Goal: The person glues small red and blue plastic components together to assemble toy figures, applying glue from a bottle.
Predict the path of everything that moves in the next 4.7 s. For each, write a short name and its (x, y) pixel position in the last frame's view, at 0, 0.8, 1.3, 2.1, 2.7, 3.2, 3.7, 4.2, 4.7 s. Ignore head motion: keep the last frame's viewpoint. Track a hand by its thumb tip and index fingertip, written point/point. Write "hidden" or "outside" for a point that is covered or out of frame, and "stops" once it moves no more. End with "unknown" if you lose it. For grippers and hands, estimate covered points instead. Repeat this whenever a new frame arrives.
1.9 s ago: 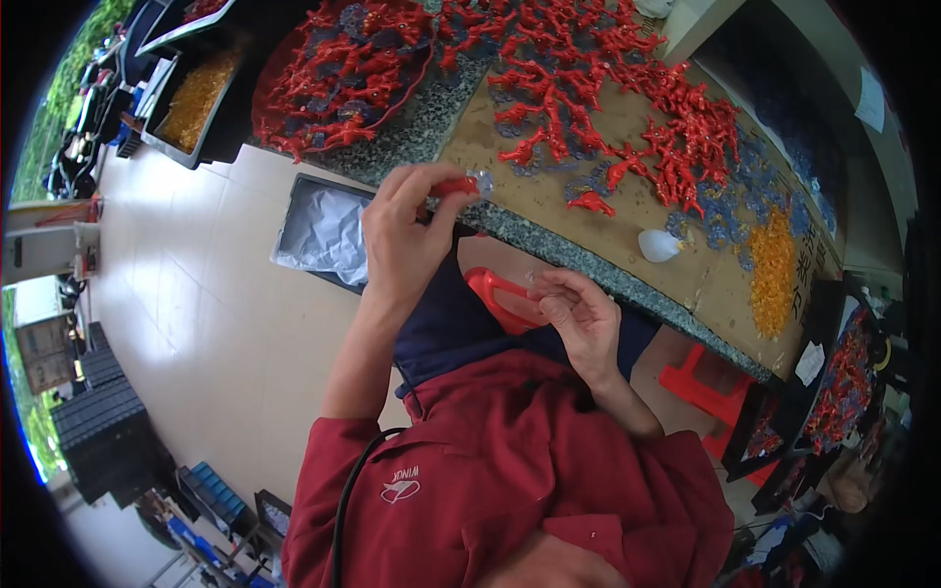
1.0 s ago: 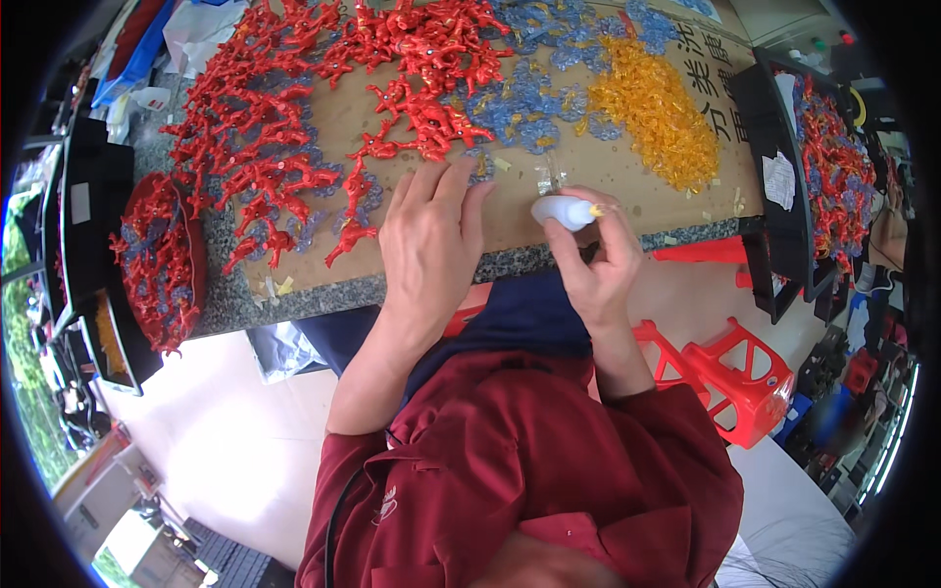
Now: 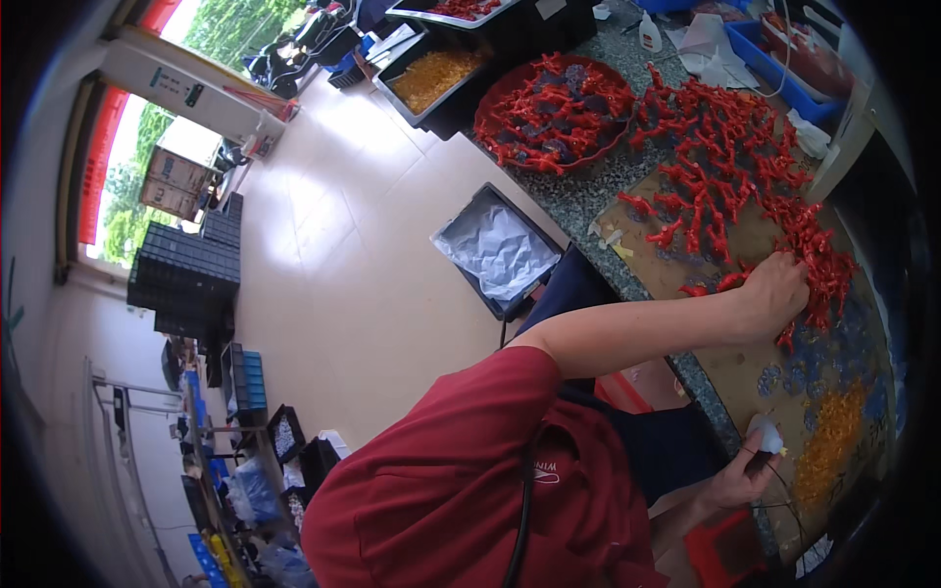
white glue bottle with yellow nozzle: (765, 435) (724, 436) (706, 450) (701, 452) (744, 377) (740, 339) stops
red toy figure: hidden (695, 367) (671, 379) (667, 385) (665, 377) (671, 383) (686, 391) (707, 406) (691, 404)
translucent blue plastic base: (769, 381) (769, 381) (769, 381) (769, 381) (769, 381) (768, 377) (754, 386) (727, 402) (708, 433)
left hand: (775, 308)/(781, 296) (688, 351)/(704, 350) (670, 356)/(685, 375) (669, 366)/(694, 380) (663, 357)/(679, 364) (669, 373)/(681, 377) (684, 381)/(699, 387) (704, 393)/(719, 404) (685, 409)/(701, 402)
right hand: (759, 434)/(772, 428) (713, 438)/(738, 420) (687, 438)/(720, 426) (681, 442)/(709, 430) (734, 378)/(757, 369) (772, 388)/(783, 377) (749, 396)/(768, 383) (726, 415)/(742, 396) (715, 442)/(726, 423)

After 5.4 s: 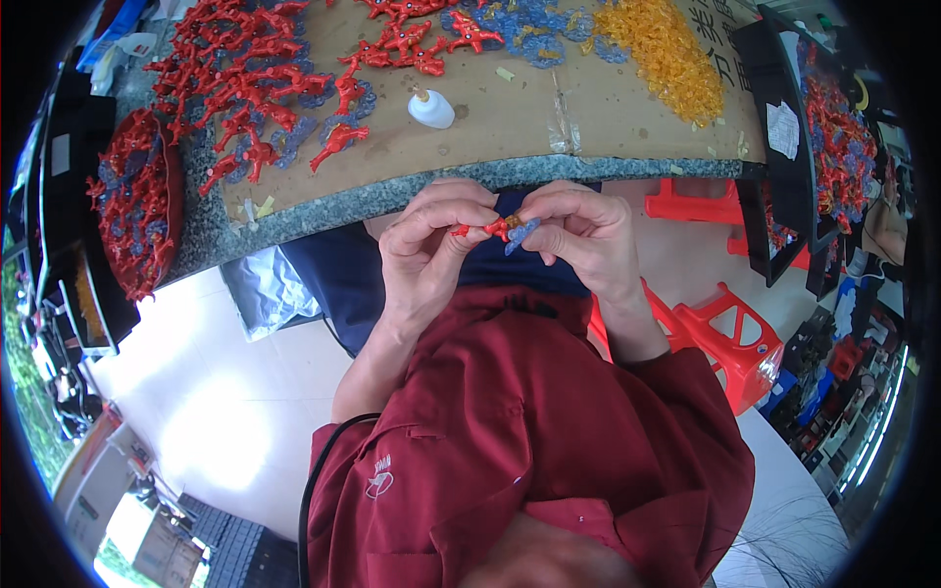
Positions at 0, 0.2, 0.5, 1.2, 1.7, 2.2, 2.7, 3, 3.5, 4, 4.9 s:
white glue bottle with yellow nozzle: (431, 109) (431, 109) (431, 109) (431, 109) (431, 109) (431, 109) (431, 109) (431, 109) (431, 109) (431, 109) (587, 121)
red toy figure: (488, 229) (485, 236) (473, 248) (450, 273) (300, 172) (277, 201) (263, 166) hidden hidden hidden (249, 175)
translucent blue plastic base: (520, 234) (516, 245) (504, 268) (485, 286) (372, 230) (286, 188) hidden hidden hidden hidden hidden
left hand: (492, 235)/(490, 218) (491, 243)/(492, 225) (480, 266)/(482, 249) (464, 281)/(462, 268) (305, 173)/(292, 159) (278, 208)/(264, 192) (274, 178)/(245, 163) (263, 137)/(244, 125) (294, 104)/(283, 106) (289, 153)/(279, 142) (486, 144)/(476, 130)
right hand: (526, 241)/(522, 214) (522, 252)/(521, 223) (511, 273)/(509, 250) (485, 291)/(483, 266) (497, 148)/(502, 117) (272, 106)/(274, 98) (301, 101)/(299, 100) (236, 105)/(247, 96) (185, 78)/(185, 65) (486, 118)/(476, 65) (570, 130)/(570, 98)

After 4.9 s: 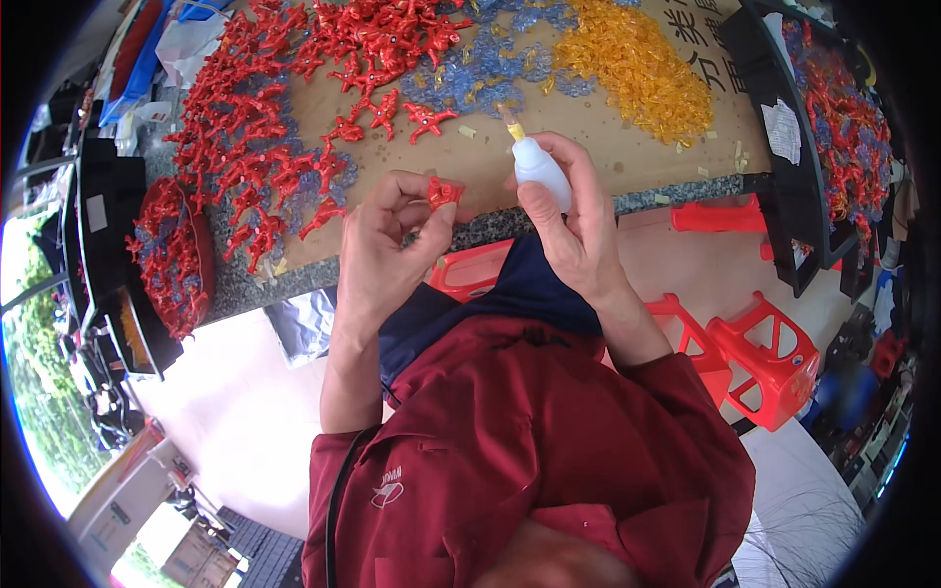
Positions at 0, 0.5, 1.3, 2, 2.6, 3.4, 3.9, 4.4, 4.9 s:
white glue bottle with yellow nozzle: (540, 173) (473, 262) (490, 297) (495, 298) (503, 177) (465, 164) stops
red toy figure: (443, 193) (452, 271) (419, 261) (425, 260) (416, 270) (443, 263) (493, 263) (471, 276) (479, 283)
translucent blue plastic base: hidden (496, 103) (496, 103) (496, 103) (496, 103) (525, 135) (521, 241) (509, 283) (508, 287)
left hand: (452, 207)/(444, 193) (432, 295)/(431, 241) (393, 268)/(420, 237) (398, 266)/(430, 232) (398, 282)/(408, 255) (429, 269)/(439, 247) (477, 274)/(497, 254) (479, 297)/(466, 270) (483, 300)/(472, 292)
right hand: (523, 186)/(528, 148) (456, 276)/(460, 230) (482, 302)/(481, 263) (482, 307)/(484, 269) (489, 190)/(496, 154) (520, 157)/(535, 137) (536, 252)/(521, 223) (522, 291)/(508, 258) (517, 293)/(510, 267)

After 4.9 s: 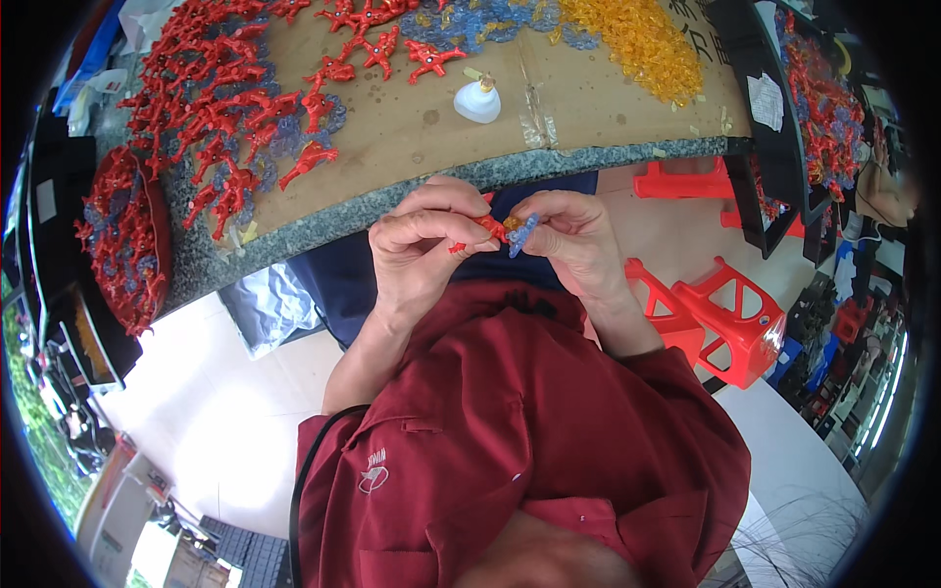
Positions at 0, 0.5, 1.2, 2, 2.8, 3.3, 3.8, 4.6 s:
white glue bottle with yellow nozzle: (476, 101) (476, 101) (476, 101) (476, 101) (548, 140) (543, 226) (529, 236) (557, 158)
red toy figure: (485, 232) (488, 233) (478, 258) (316, 100) (369, 112) stops
translucent blue plastic base: (522, 234) (517, 240) (514, 279) hidden (373, 122) stops
red toy figure: (335, 69) (335, 69) (335, 69) (335, 69) (369, 90) (418, 225) (422, 222) (426, 214)
left hand: (493, 249)/(485, 240) (493, 250)/(484, 239) (485, 273)/(478, 268) (384, 121)/(387, 96) (364, 78)/(350, 66) (381, 210)/(411, 195) (394, 217)/(418, 192) (404, 218)/(421, 185)
right hand: (529, 241)/(521, 213) (518, 248)/(515, 220) (505, 299)/(515, 261) (472, 146)/(492, 87) (514, 161)/(525, 117) (518, 246)/(524, 191) (508, 250)/(512, 202) (526, 181)/(535, 133)

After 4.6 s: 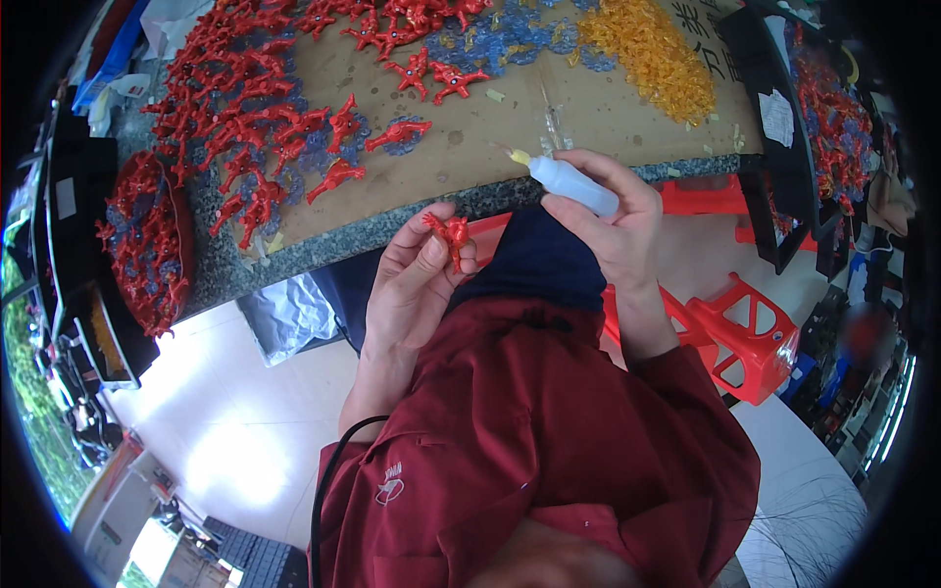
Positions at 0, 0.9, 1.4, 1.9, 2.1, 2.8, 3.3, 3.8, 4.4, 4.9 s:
white glue bottle with yellow nozzle: (573, 185) (486, 136) stops
red toy figure: (397, 135) (397, 135) (397, 135) (397, 135) (397, 135) (397, 135) (397, 135) (397, 135) (397, 135) (380, 147)
translucent blue plastic base: (401, 144) (401, 144) (401, 144) (401, 144) (401, 144) (401, 144) (401, 144) (401, 144) (401, 144) (386, 155)
red toy figure: (450, 235) (444, 230) (478, 236) (482, 224) (475, 231) (482, 238) (487, 249) (493, 267) (406, 237) (319, 212)
translucent blue plastic base: hidden (485, 61) (585, 110) (516, 190) (516, 206) (518, 246) (519, 262) (521, 282) (426, 225) (333, 214)
left hand: (429, 239)/(445, 207) (434, 241)/(443, 213) (459, 242)/(470, 216) (464, 237)/(477, 202) (465, 243)/(472, 208) (483, 257)/(463, 229) (492, 265)/(478, 256) (492, 271)/(488, 270) (413, 247)/(409, 230) (337, 222)/(253, 218)
right hand: (545, 206)/(553, 159) (506, 69)/(489, 43) (582, 115)/(580, 97) (531, 214)/(511, 170) (537, 214)/(514, 181) (528, 251)/(521, 227) (517, 270)/(519, 242) (517, 287)/(519, 263) (510, 230)/(510, 199) (378, 196)/(376, 106)

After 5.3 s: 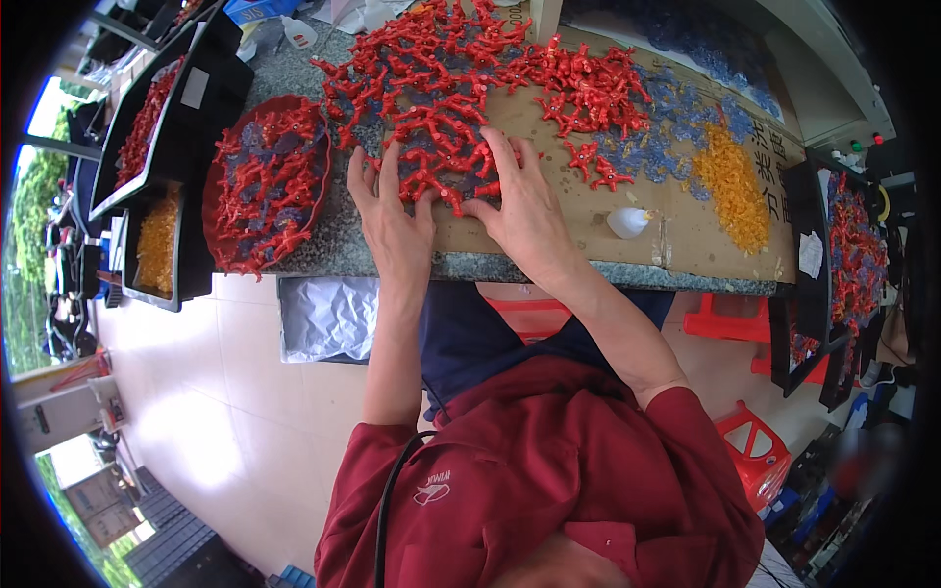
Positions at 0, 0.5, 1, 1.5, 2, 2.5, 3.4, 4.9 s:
white glue bottle with yellow nozzle: (628, 222) (628, 222) (628, 222) (657, 229) (662, 286) (645, 297) (665, 284) (595, 213)
bunch of red figures with blue bases: (434, 125) (436, 86) (472, 97) stops
red toy figure: (582, 156) (582, 156) (582, 156) (577, 169) (551, 250) (560, 272) (561, 274) (583, 275)
left hand: (427, 192)/(394, 143) (403, 171)/(385, 117) (439, 177)/(414, 139) (580, 176)/(572, 151) (530, 257)/(536, 223) (539, 276)/(553, 246) (543, 280)/(561, 246) (566, 280)/(578, 265)
right hand: (470, 201)/(492, 130) (478, 187)/(503, 105) (614, 245)/(642, 211) (642, 235)/(649, 214) (635, 296)/(652, 260) (620, 307)/(635, 271) (640, 298)/(653, 265) (652, 226)/(653, 209)

